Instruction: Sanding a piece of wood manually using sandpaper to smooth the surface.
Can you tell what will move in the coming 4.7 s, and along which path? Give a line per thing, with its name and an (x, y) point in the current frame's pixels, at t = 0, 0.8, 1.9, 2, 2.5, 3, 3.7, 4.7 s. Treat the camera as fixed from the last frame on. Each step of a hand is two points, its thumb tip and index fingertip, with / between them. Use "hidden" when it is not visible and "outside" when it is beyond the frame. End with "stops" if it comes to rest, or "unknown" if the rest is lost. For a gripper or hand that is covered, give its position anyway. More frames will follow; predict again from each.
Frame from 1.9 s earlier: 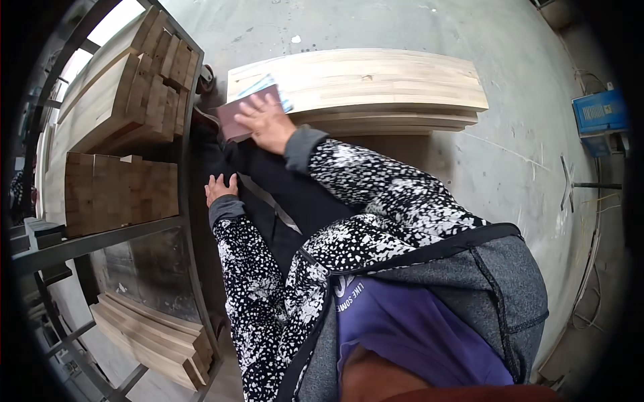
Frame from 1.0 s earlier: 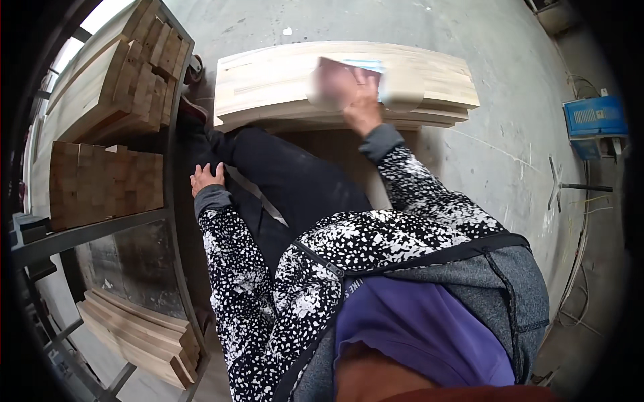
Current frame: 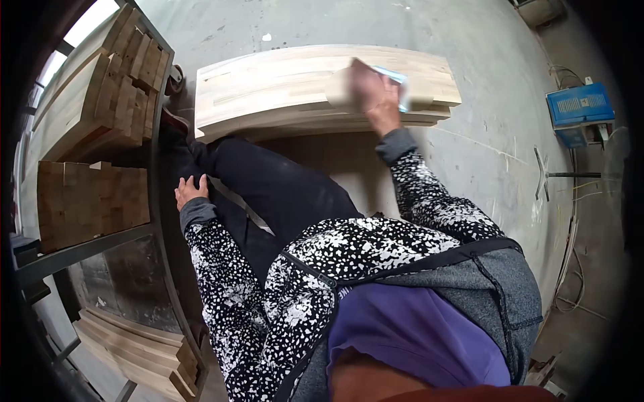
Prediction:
folded maroon sandpaper: (374, 84) (456, 90) (214, 95) (235, 58) (248, 61) (289, 51) (335, 50) (404, 60)
right hand: (371, 99)/(365, 76) (454, 95)/(455, 93) (226, 109)/(206, 101) (237, 78)/(221, 66) (250, 83)/(232, 70) (293, 72)/(277, 56) (330, 71)/(317, 51) (397, 73)/(392, 56)

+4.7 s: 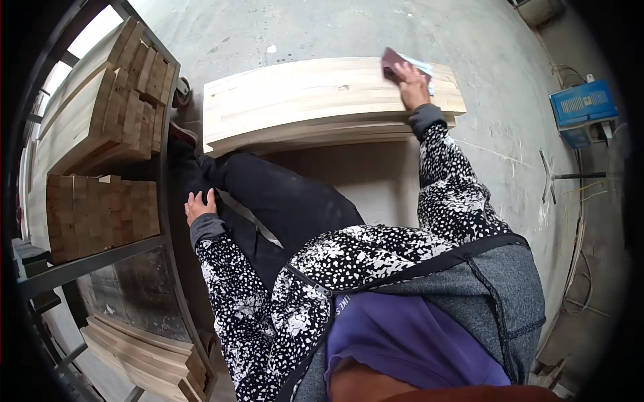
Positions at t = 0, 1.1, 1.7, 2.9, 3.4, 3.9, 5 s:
folded maroon sandpaper: (406, 70) (304, 90) (432, 92) (236, 133) (438, 95) (219, 79) (248, 69)
right hand: (400, 84)/(394, 67) (307, 111)/(291, 94) (421, 103)/(420, 87) (252, 152)/(231, 137) (430, 106)/(429, 93) (221, 100)/(205, 89) (254, 89)/(235, 78)

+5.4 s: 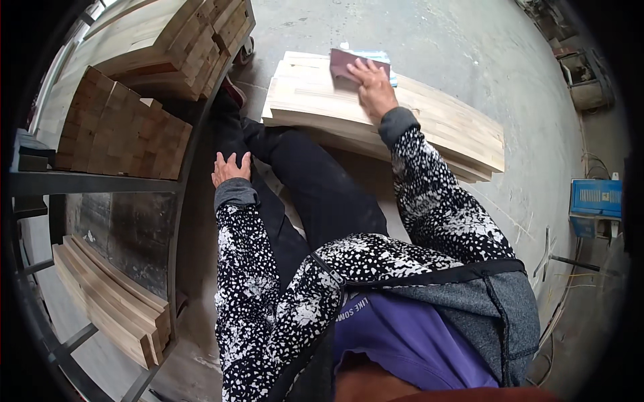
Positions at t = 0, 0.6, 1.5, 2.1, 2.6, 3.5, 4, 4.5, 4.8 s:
folded maroon sandpaper: (360, 67) (402, 74) (396, 102) (453, 107) (438, 113) (473, 122) (471, 137) (499, 156) (437, 137)
right hand: (359, 91)/(343, 71) (392, 92)/(386, 72) (407, 122)/(396, 98) (446, 123)/(445, 103) (441, 131)/(437, 110) (465, 135)/(466, 118) (460, 148)/(464, 130) (492, 167)/(495, 155) (439, 158)/(437, 134)

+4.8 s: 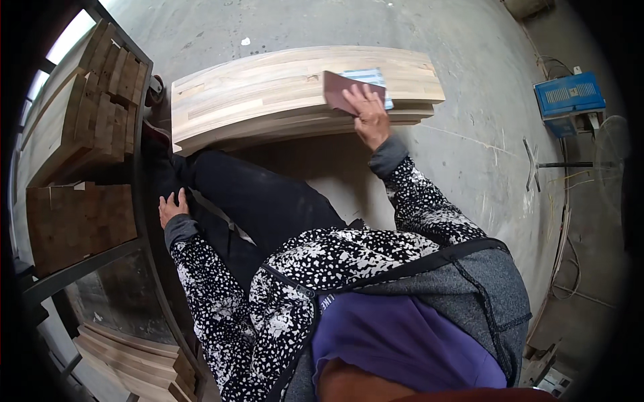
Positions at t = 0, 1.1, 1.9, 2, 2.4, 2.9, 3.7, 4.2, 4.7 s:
folded maroon sandpaper: (354, 92) (204, 123) (181, 125) (173, 108) (191, 145) (182, 100) (189, 134) (191, 145) (223, 133)
right hand: (366, 113)/(353, 90) (225, 131)/(200, 123) (196, 138)/(176, 127) (182, 124)/(165, 114) (204, 151)/(185, 146) (190, 112)/(176, 104) (199, 137)/(181, 129) (206, 145)/(184, 141) (241, 136)/(215, 127)

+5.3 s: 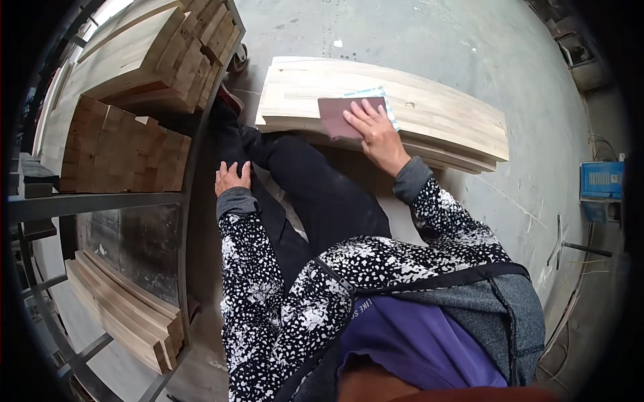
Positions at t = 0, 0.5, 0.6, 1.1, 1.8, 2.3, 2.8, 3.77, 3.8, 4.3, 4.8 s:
folded maroon sandpaper: (353, 116) (373, 120) (376, 119) (389, 116) (438, 84) (446, 103) (435, 108) (503, 145) (499, 143) (459, 128) (356, 107)
right hand: (367, 127)/(348, 107) (381, 131)/(365, 110) unknown

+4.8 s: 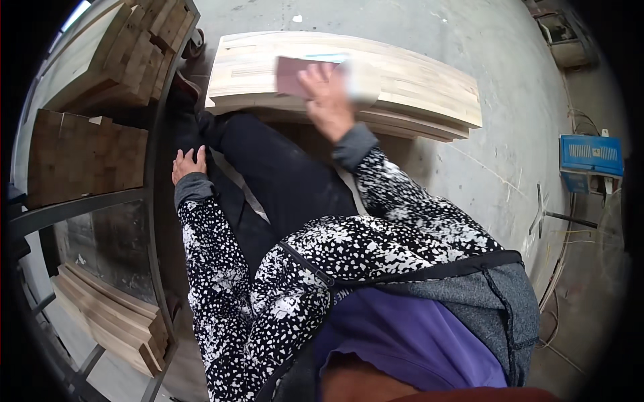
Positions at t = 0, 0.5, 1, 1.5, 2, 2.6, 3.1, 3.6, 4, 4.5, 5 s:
folded maroon sandpaper: (310, 77) (414, 76) (251, 83) (471, 96) (221, 77) (472, 95) (489, 143) (483, 123) (500, 128) (527, 113) (388, 56)
pale laminated wooden board: (345, 67) (345, 67) (345, 67) (345, 67) (345, 67) (345, 67) (345, 67) (357, 71) (355, 73) (356, 74) (363, 94)
left hand: (202, 148)/(190, 149) (202, 146)/(191, 146) (205, 146)/(194, 146) (207, 144)/(196, 144) (207, 148)/(199, 150) (202, 133)/(195, 133) (229, 78)/(217, 78) (227, 80)/(214, 82) (216, 72)/(200, 73) (227, 52)/(196, 42) (217, 70)/(203, 58)
right hand: (315, 100)/(306, 73) (414, 97)/(407, 74) (266, 99)/(250, 75) (468, 99)/(471, 92) (235, 92)/(218, 74) (473, 108)/(473, 96) (496, 148)/(484, 146) (486, 132)/(472, 127) (505, 139)/(493, 138) (532, 117)/(520, 119) (382, 72)/(369, 45)

